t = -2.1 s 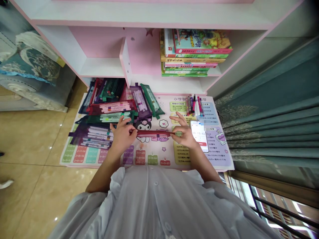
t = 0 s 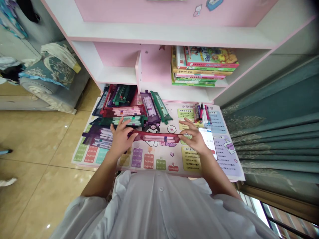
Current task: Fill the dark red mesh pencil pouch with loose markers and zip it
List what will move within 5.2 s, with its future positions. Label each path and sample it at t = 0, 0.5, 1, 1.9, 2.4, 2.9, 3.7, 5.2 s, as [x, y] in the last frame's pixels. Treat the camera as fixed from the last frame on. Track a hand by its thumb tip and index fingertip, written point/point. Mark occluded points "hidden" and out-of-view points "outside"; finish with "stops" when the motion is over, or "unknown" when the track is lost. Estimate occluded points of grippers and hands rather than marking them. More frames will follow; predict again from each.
dark red mesh pouch with pink-white markers: [157, 138] [124, 111] [121, 108] [122, 108] [124, 105] stops
dark red mesh pencil pouch: [137, 101] hidden hidden [128, 87] [158, 95] [174, 113] [169, 137] [172, 136]
left hand: [136, 133]/[134, 133] [104, 105]/[105, 109] [103, 104]/[101, 109] [103, 104]/[102, 109] [107, 103]/[104, 104] [152, 127]/[149, 128] [153, 136]/[151, 135] [149, 137]/[149, 139]
right hand: [179, 135]/[181, 137] [145, 102]/[147, 106] [135, 98]/[140, 99] [139, 89]/[138, 92] [160, 107]/[161, 109] unknown

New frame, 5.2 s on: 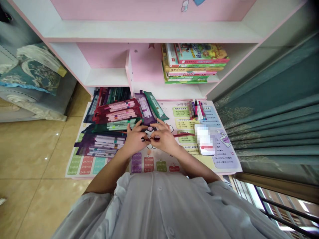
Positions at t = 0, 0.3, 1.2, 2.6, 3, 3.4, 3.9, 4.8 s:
dark red mesh pencil pouch: [169, 137] [170, 137] [171, 137] [158, 136] stops
left hand: [147, 141]/[147, 143] [148, 141]/[147, 143] [149, 142]/[147, 143] [143, 139]/[140, 140] [142, 139]/[139, 140] stops
right hand: [152, 139]/[152, 141] [155, 139]/[154, 142] [155, 140]/[156, 143] [165, 135]/[166, 140] [166, 135]/[167, 140] [170, 135]/[170, 139] [171, 134]/[171, 137] [176, 133]/[176, 136]

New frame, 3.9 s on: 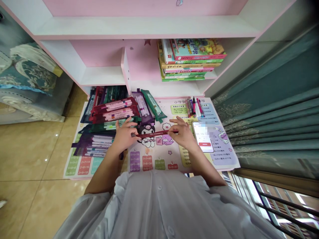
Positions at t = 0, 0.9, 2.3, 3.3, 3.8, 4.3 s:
dark red mesh pencil pouch: [157, 133] [157, 133] [158, 132] [159, 131] [167, 130] [159, 141]
left hand: [139, 138]/[136, 138] [138, 138]/[135, 138] [137, 137]/[135, 138] [139, 140]/[135, 140] [148, 140]/[144, 143] [157, 143]/[152, 143]
right hand: [169, 132]/[169, 136] [174, 131]/[174, 134] [181, 129]/[181, 131] [184, 127]/[184, 128] [172, 130]/[171, 134] [163, 138]/[164, 143]

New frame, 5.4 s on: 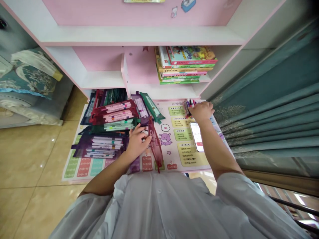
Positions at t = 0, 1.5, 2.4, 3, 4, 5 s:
pink and black pen: [190, 105] [153, 139] hidden hidden hidden hidden
dark gray pen: [187, 107] [187, 107] [187, 107] [185, 106] [154, 138] hidden
right hand: [190, 107]/[194, 108] [153, 143]/[154, 144] [185, 106]/[189, 110] [183, 106]/[190, 111] [155, 144]/[157, 147] [183, 112]/[187, 109]

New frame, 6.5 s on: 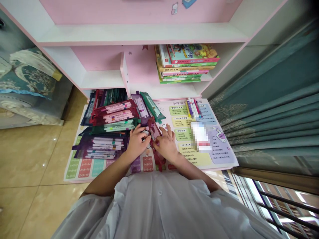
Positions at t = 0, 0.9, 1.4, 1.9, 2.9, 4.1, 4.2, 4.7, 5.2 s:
purple marker: [192, 108] [192, 108] [190, 106] [166, 124] [154, 138] stops
yellow marker: [189, 109] [189, 109] [189, 109] [189, 109] [189, 109] [171, 120] [165, 126] [153, 138] [152, 137]
right hand: [154, 142]/[156, 143] [189, 110]/[194, 108] [188, 111]/[193, 109] [168, 130]/[170, 134] [166, 124]/[166, 125] [171, 125]/[173, 128] [169, 133]/[171, 137] [156, 145]/[158, 147] [155, 143]/[158, 144]

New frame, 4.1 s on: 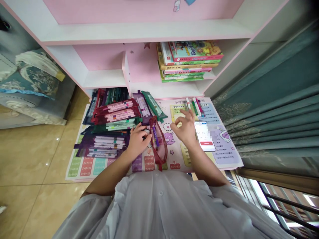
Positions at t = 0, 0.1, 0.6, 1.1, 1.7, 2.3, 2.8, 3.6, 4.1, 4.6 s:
yellow marker: [173, 117] [168, 123] [155, 136] [154, 135] [153, 137] stops
white marker: [189, 105] [189, 105] [189, 105] [189, 105] [189, 105] [187, 103] [160, 129] [152, 136] stops
right hand: [173, 124]/[175, 127] [171, 132]/[173, 136] [157, 144]/[160, 146] [156, 142]/[159, 143] [185, 111]/[189, 108] [183, 111]/[186, 109] [161, 138]/[163, 142] [152, 139]/[155, 138] [185, 111]/[189, 111] [190, 111]/[192, 111]

